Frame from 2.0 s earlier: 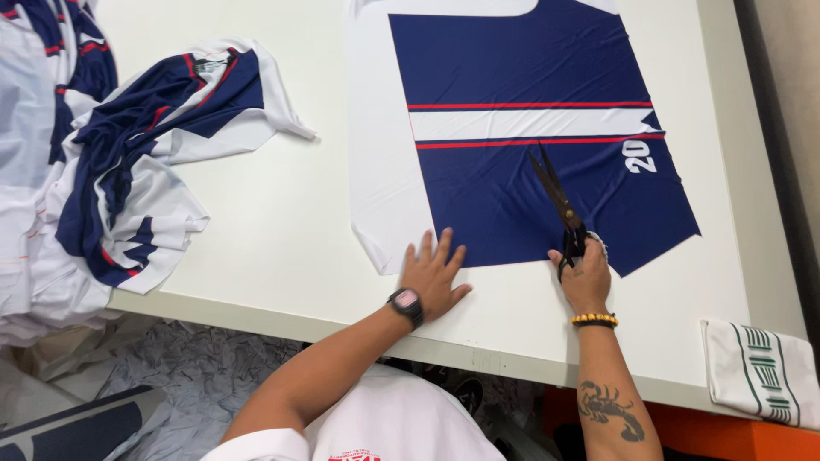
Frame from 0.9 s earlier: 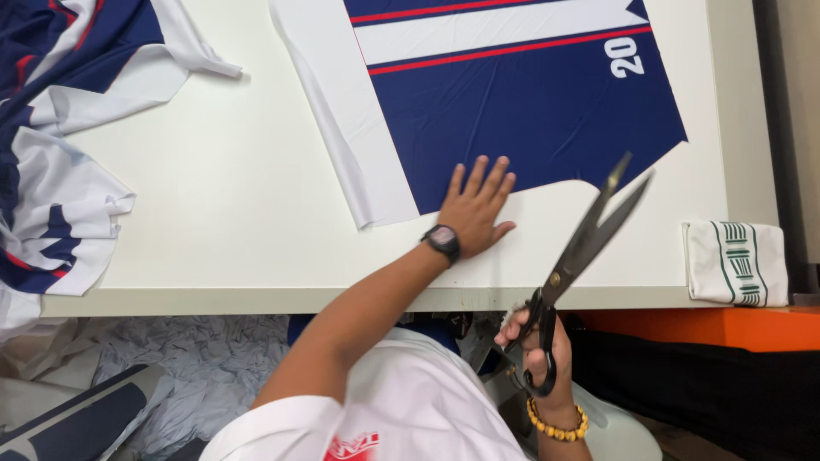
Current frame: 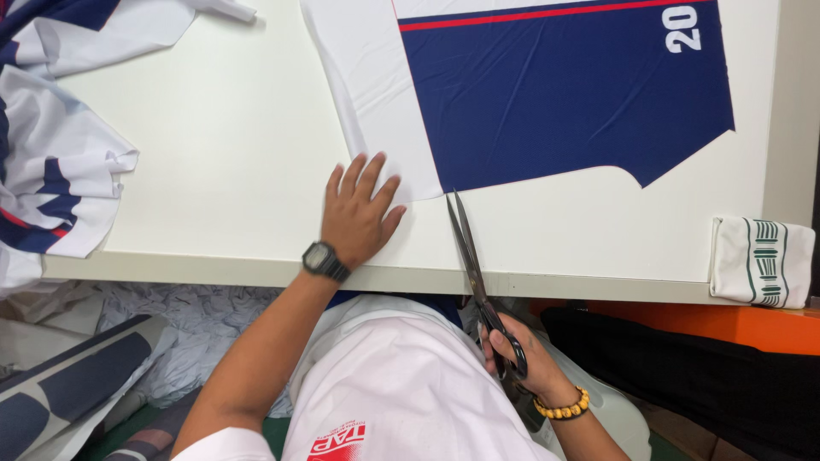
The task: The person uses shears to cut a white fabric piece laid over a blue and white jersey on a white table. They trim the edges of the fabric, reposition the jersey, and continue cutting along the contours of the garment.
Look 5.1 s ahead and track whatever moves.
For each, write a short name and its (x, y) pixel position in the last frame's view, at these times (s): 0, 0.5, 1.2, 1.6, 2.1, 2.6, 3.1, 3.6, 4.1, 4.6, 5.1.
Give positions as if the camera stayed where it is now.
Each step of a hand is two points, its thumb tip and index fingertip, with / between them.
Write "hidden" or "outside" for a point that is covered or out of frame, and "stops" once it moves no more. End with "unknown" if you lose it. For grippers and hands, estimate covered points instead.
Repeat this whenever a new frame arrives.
black tailor's shears: (478, 288) (470, 268) (469, 258) (468, 257) (459, 220) (457, 222) (447, 187) (445, 181) (440, 182) (437, 155) (436, 156)
navy and white jersey fabric panel: (532, 83) (528, 88) (517, 80) (511, 77) (501, 70) (503, 69) (495, 58) (495, 58) (485, 48) stops
left hand: (399, 209)/(394, 182) (399, 202)/(393, 180) (399, 200)/(392, 179) (401, 199)/(391, 175) (400, 197)/(388, 172) (400, 198)/(388, 171) (399, 197)/(385, 170) (399, 197)/(385, 170) (405, 163)/(381, 127) (408, 147)/(371, 85) (409, 145)/(371, 85)
right hand: (491, 332)/(484, 341) (477, 300)/(472, 314) (468, 290)/(474, 308) (467, 289)/(475, 307) (465, 246)/(466, 273) (455, 251)/(466, 275) (456, 213)/(455, 243) (452, 207)/(452, 234) (445, 206)/(450, 237) (448, 178)/(448, 211) (439, 185)/(449, 214)

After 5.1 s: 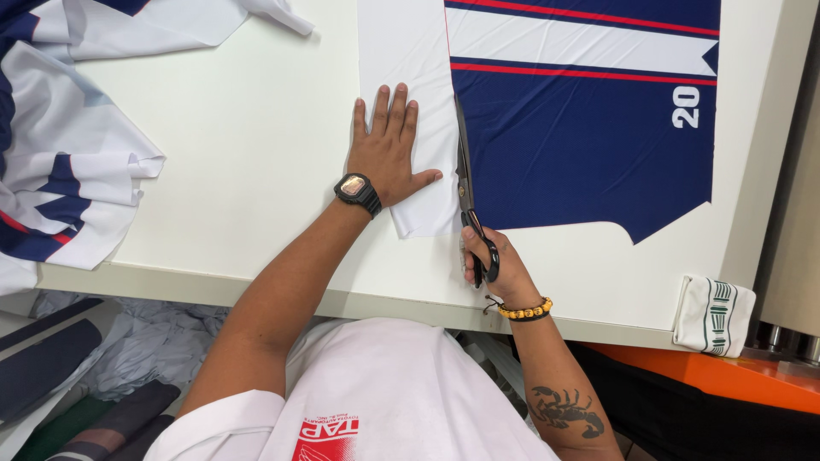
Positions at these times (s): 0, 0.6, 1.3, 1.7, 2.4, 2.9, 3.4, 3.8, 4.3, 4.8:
black tailor's shears: (466, 195) (464, 167) (461, 135) (457, 127) (456, 96) (454, 55) (444, 41) (444, 9) outside outside
navy and white jersey fabric panel: (545, 105) (540, 88) (543, 65) (540, 45) (540, 29) (541, 18) (532, 2) outside outside outside
right hand: (467, 227)/(467, 253) (474, 191)/(465, 220) (471, 157)/(463, 191) (460, 152)/(458, 181) (458, 117)/(458, 151) (467, 74)/(457, 117) (456, 58)/(448, 102) (456, 31)/(447, 77) outside/(446, 44) outside/(443, 38)

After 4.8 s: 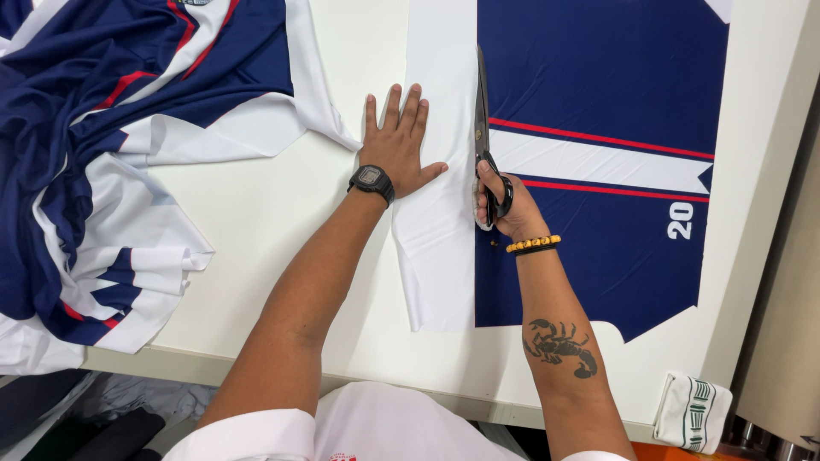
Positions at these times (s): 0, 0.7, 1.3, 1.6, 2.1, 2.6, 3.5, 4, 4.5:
black tailor's shears: (483, 141) (483, 114) (483, 79) (482, 79) (484, 50) (484, 40) outside (487, 263) (589, 418)
navy and white jersey fabric panel: (564, 161) (564, 159) (565, 150) (564, 147) (567, 143) (565, 141) (569, 134) (570, 184) (559, 318)
left hand: (444, 167)/(423, 100) (442, 168)/(421, 100) (440, 163)/(419, 96) (440, 161)/(419, 94) (440, 161)/(419, 95) (440, 160)/(419, 92) (437, 154)/(417, 82) (393, 231)/(394, 188) (292, 240)/(272, 206)
right hand: (481, 158)/(480, 188) (489, 129)/(478, 162) (491, 86)/(481, 130) (479, 90)/(480, 126) (492, 57)/(483, 101) (492, 39)/(485, 85) outside/(484, 38) (478, 303)/(511, 285) (551, 443)/(580, 451)

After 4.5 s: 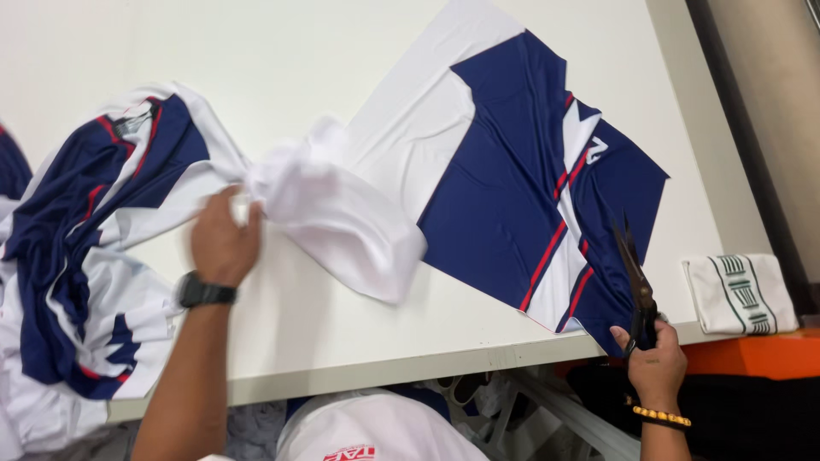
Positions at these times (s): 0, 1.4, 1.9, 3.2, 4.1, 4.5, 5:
black tailor's shears: (638, 288) (610, 49) (533, 49) (489, 246) (459, 387) (436, 351) (430, 346)
navy and white jersey fabric panel: (512, 186) (491, 159) (468, 110) (465, 177) (458, 199) (447, 207) (448, 209)
left hand: (260, 208)/(238, 191) (372, 48)/(352, 16) (354, 154)/(328, 108) (333, 203)/(308, 176) (394, 309)/(390, 274) (395, 304)/(385, 270) (395, 306)/(383, 270)
right hand: (612, 330)/(651, 327) (594, 87)/(626, 80) (527, 101)/(558, 78) (482, 284)/(514, 261) (469, 425)/(463, 436) (438, 384)/(441, 399) (432, 375)/(437, 393)

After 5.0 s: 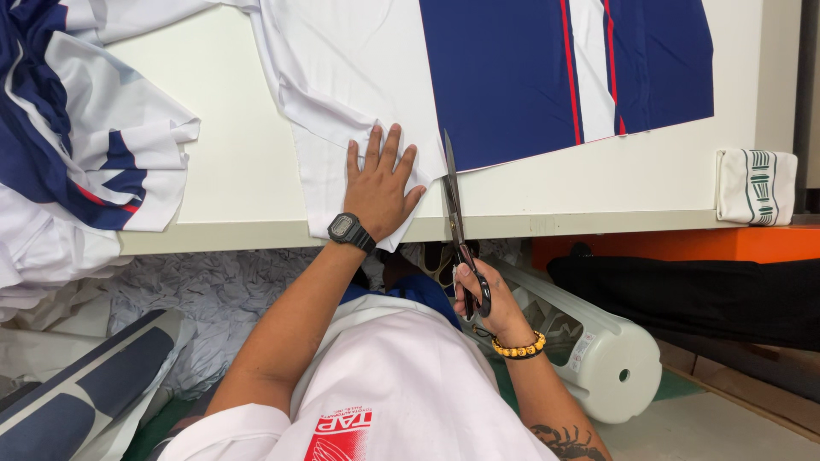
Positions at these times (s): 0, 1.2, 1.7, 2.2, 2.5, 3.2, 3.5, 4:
black tailor's shears: (459, 234) (450, 204) (447, 179) (446, 179) (442, 147) (440, 146) (436, 115) (435, 114)
navy and white jersey fabric panel: (500, 74) (485, 52) (482, 45) (478, 38) (477, 35) (470, 26) (471, 16) (469, 9)
right hand: (460, 263)/(460, 283) (447, 229)/(449, 253) (453, 199)/(450, 228) (443, 192)/(449, 221) (446, 161)/(446, 196) (440, 158)/(446, 189) (443, 126)/(442, 165) (432, 127)/(441, 159)

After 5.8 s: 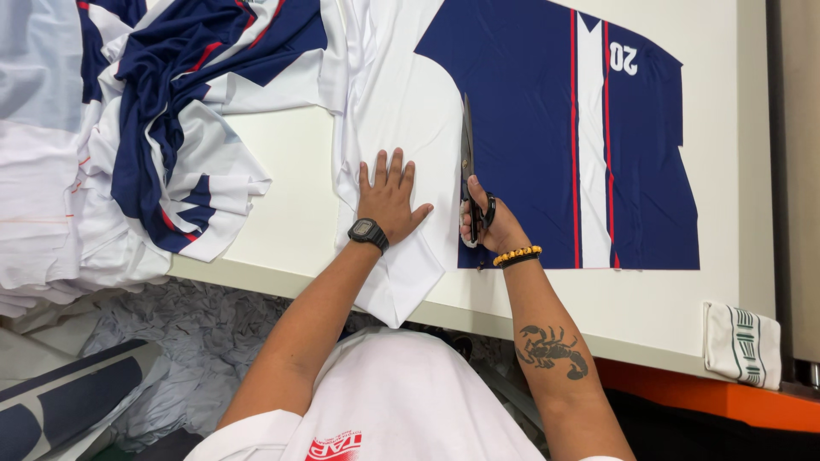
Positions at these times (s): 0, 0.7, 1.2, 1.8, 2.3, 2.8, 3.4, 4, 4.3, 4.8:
black tailor's shears: (469, 169) (481, 170) (485, 171) (484, 159) (483, 155) (481, 144) (480, 139) (490, 137) (496, 134) (503, 130)
navy and white jersey fabric panel: (523, 143) (529, 151) (532, 153) (539, 155) (537, 144) (538, 138) (539, 137) (540, 135) (543, 135) (550, 134)
left hand: (428, 207)/(409, 162) (428, 212)/(409, 168) (423, 215)/(403, 171) (429, 198)/(398, 160) (437, 178)/(410, 155) (417, 130)/(412, 133) (430, 133)/(423, 136) (426, 132)/(421, 137) stops
right hand: (472, 176)/(467, 209) (481, 177)/(484, 208) (487, 182)/(497, 208) (491, 169)/(493, 197) (487, 166)/(497, 190) (493, 156)/(496, 184) (493, 151)/(494, 181) (500, 150)/(509, 177) (508, 152)/(522, 173) (516, 151)/(534, 167)

